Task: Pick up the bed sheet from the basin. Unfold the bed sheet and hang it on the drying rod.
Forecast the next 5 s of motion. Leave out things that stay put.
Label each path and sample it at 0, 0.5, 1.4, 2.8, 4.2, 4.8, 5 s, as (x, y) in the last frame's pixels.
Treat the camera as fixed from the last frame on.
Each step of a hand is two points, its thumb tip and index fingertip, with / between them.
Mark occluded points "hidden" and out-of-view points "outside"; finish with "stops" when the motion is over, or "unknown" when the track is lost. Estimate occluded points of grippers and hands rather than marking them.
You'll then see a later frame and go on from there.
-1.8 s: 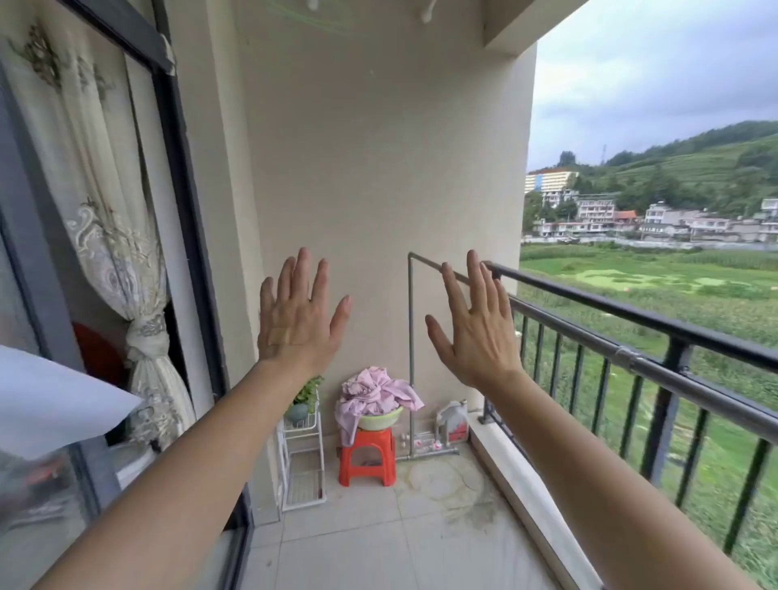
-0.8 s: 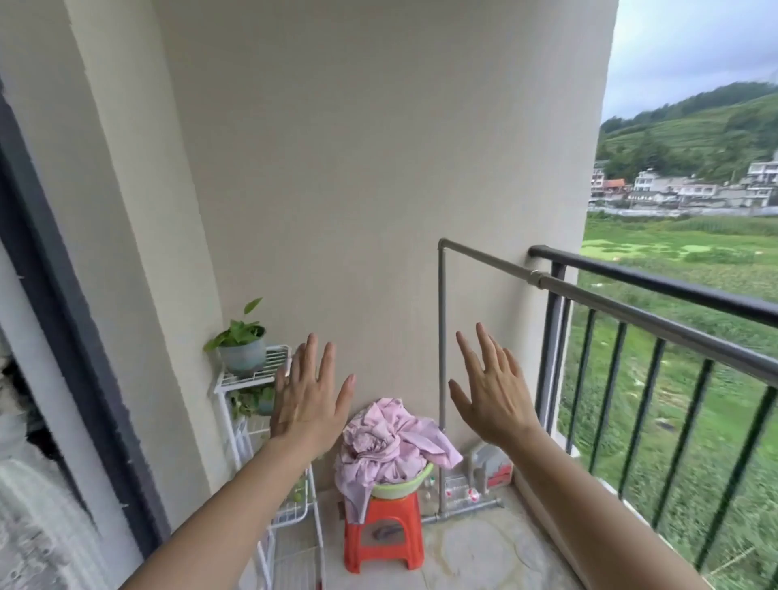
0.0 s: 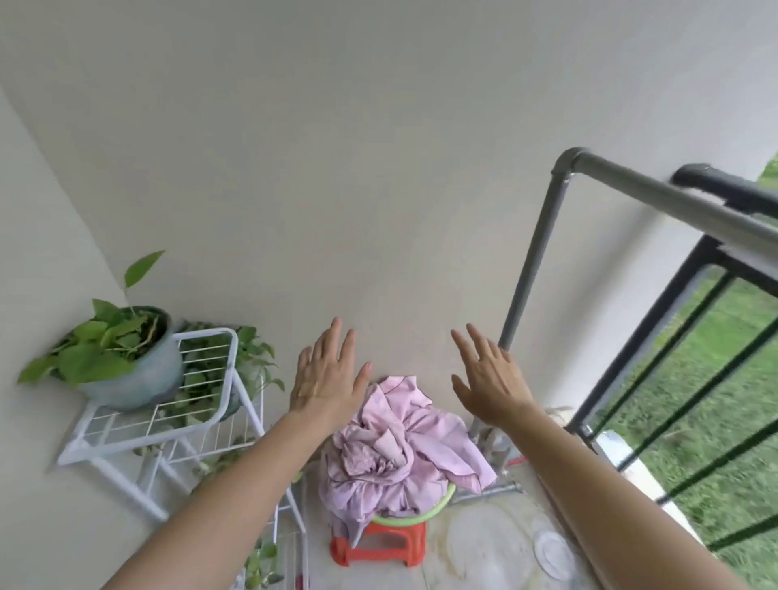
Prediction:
pink patterned bed sheet: (396, 455) (396, 455) (401, 434) (429, 222) (413, 229) (475, 149) (531, 126)
left hand: (367, 361)/(350, 330) (364, 424)/(358, 399) (392, 443)/(370, 414) (408, 231)/(370, 180) (385, 210)/(389, 195) (468, 52)/(465, 33) (529, 9)/outside
right hand: (452, 376)/(457, 329) (421, 411)/(413, 385) (421, 424)/(430, 398) (466, 86)/(477, 80) (472, 80)/(475, 91) outside outside

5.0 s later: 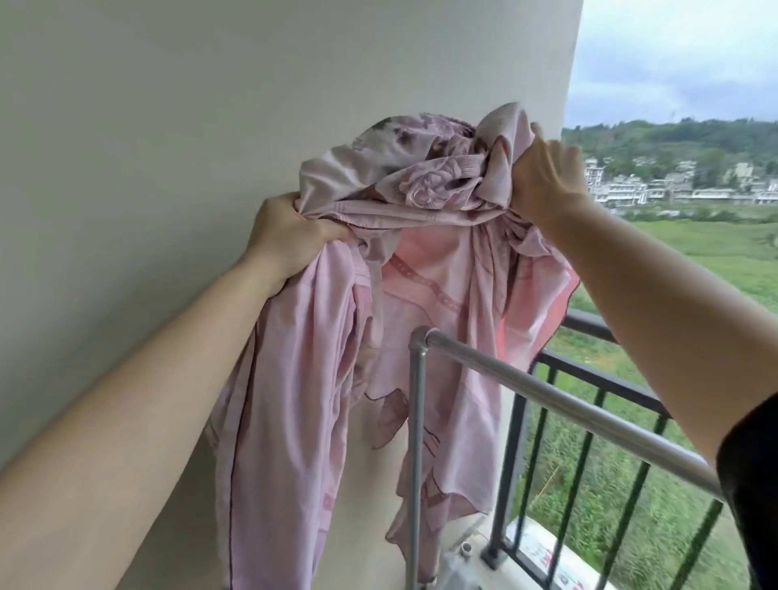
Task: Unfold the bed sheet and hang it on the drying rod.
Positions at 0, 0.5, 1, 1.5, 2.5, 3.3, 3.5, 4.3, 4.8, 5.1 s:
pink patterned bed sheet: (383, 310) (583, 386) outside hidden hidden hidden hidden hidden hidden hidden
left hand: (359, 240)/(343, 221) (556, 303)/(524, 281) outside unknown
right hand: (508, 171)/(523, 131) outside outside unknown

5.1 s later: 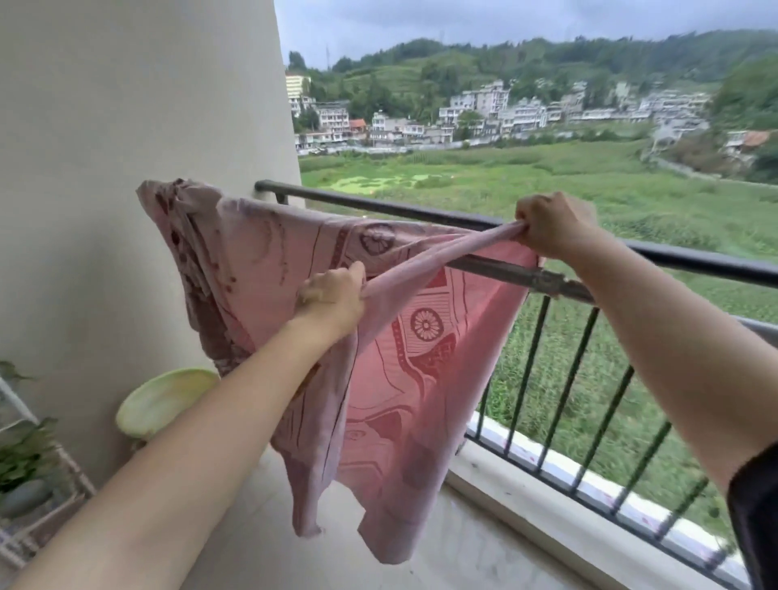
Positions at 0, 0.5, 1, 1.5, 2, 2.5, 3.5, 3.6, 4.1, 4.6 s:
pink patterned bed sheet: (353, 335) (389, 355) (422, 386) (441, 397) (506, 415) (633, 499) outside outside outside outside
left hand: (352, 290)/(357, 282) (601, 376)/(594, 371) outside/(766, 428) outside outside unknown
right hand: (512, 226)/(523, 226) outside outside outside outside unknown

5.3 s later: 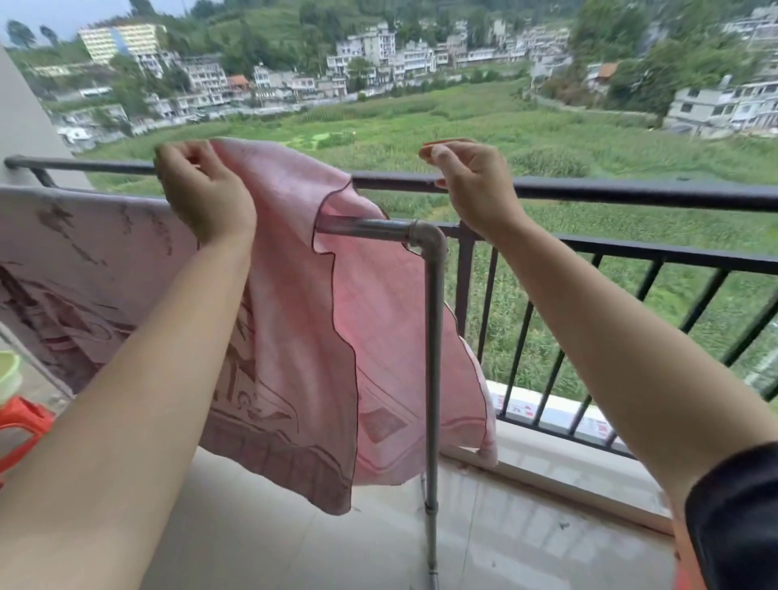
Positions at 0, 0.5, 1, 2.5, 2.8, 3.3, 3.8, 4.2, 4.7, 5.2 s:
pink patterned bed sheet: (243, 322) (216, 335) (214, 331) (190, 293) (190, 293) (190, 293) (190, 293) outside outside outside
left hand: (199, 144)/(204, 152) (246, 205)/(256, 202) (192, 195)/(194, 198) (24, 235)/(21, 221) outside outside outside outside outside outside
right hand: (436, 147)/(422, 155) (319, 362)/(350, 353) (389, 322)/(390, 342) (123, 254)/(138, 246) (32, 277)/(39, 261) outside outside outside outside outside

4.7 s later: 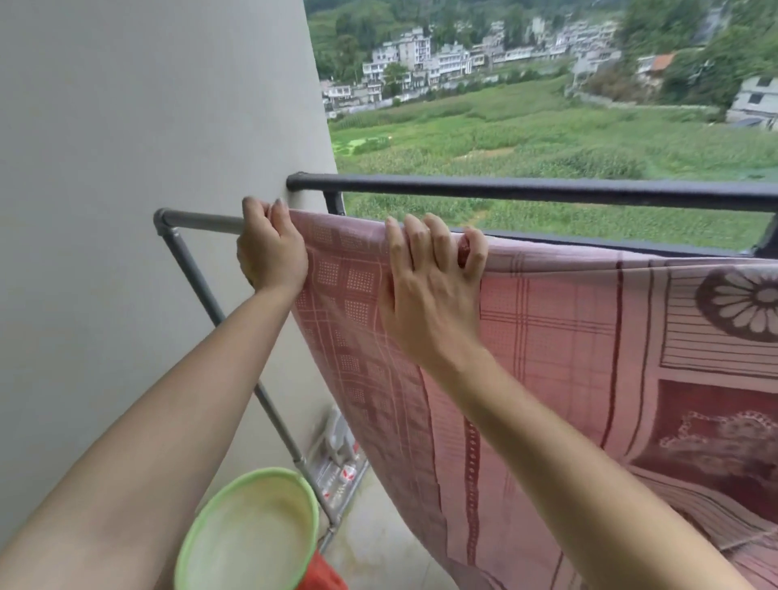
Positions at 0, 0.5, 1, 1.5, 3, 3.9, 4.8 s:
pink patterned bed sheet: (559, 389) (389, 414) (353, 411) (313, 364) (317, 365) (314, 370) (373, 407)
left hand: (274, 201)/(275, 218) (92, 215)/(102, 223) (152, 269)/(162, 277) (140, 215)/(158, 231) (167, 260)/(163, 266) (151, 210)/(141, 199) (232, 224)/(238, 222)
right hand: (401, 273)/(406, 222) (249, 234)/(291, 206) (278, 269)/(303, 210) (219, 203)/(244, 225) (244, 253)/(280, 234) (278, 239)/(326, 233) (425, 267)/(465, 213)

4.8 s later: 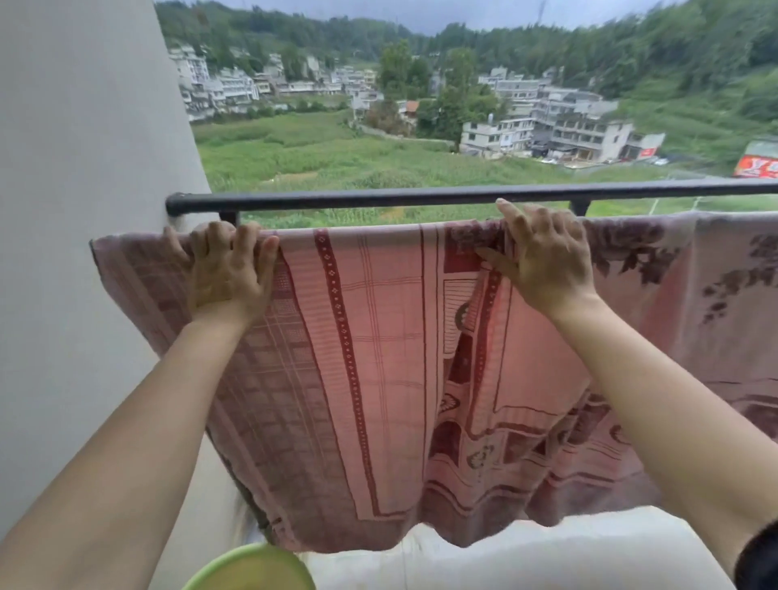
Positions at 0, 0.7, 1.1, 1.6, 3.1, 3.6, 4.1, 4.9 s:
pink patterned bed sheet: (486, 371) (632, 368) (718, 362) (734, 352) outside outside outside outside
left hand: (271, 239)/(252, 240) (296, 224)/(277, 234) (667, 236)/(624, 210) (630, 241)/(608, 220) outside outside outside outside
right hand: (487, 249)/(509, 203) (659, 302)/(717, 239) (759, 257)/outside (763, 227)/(751, 242) outside outside outside outside

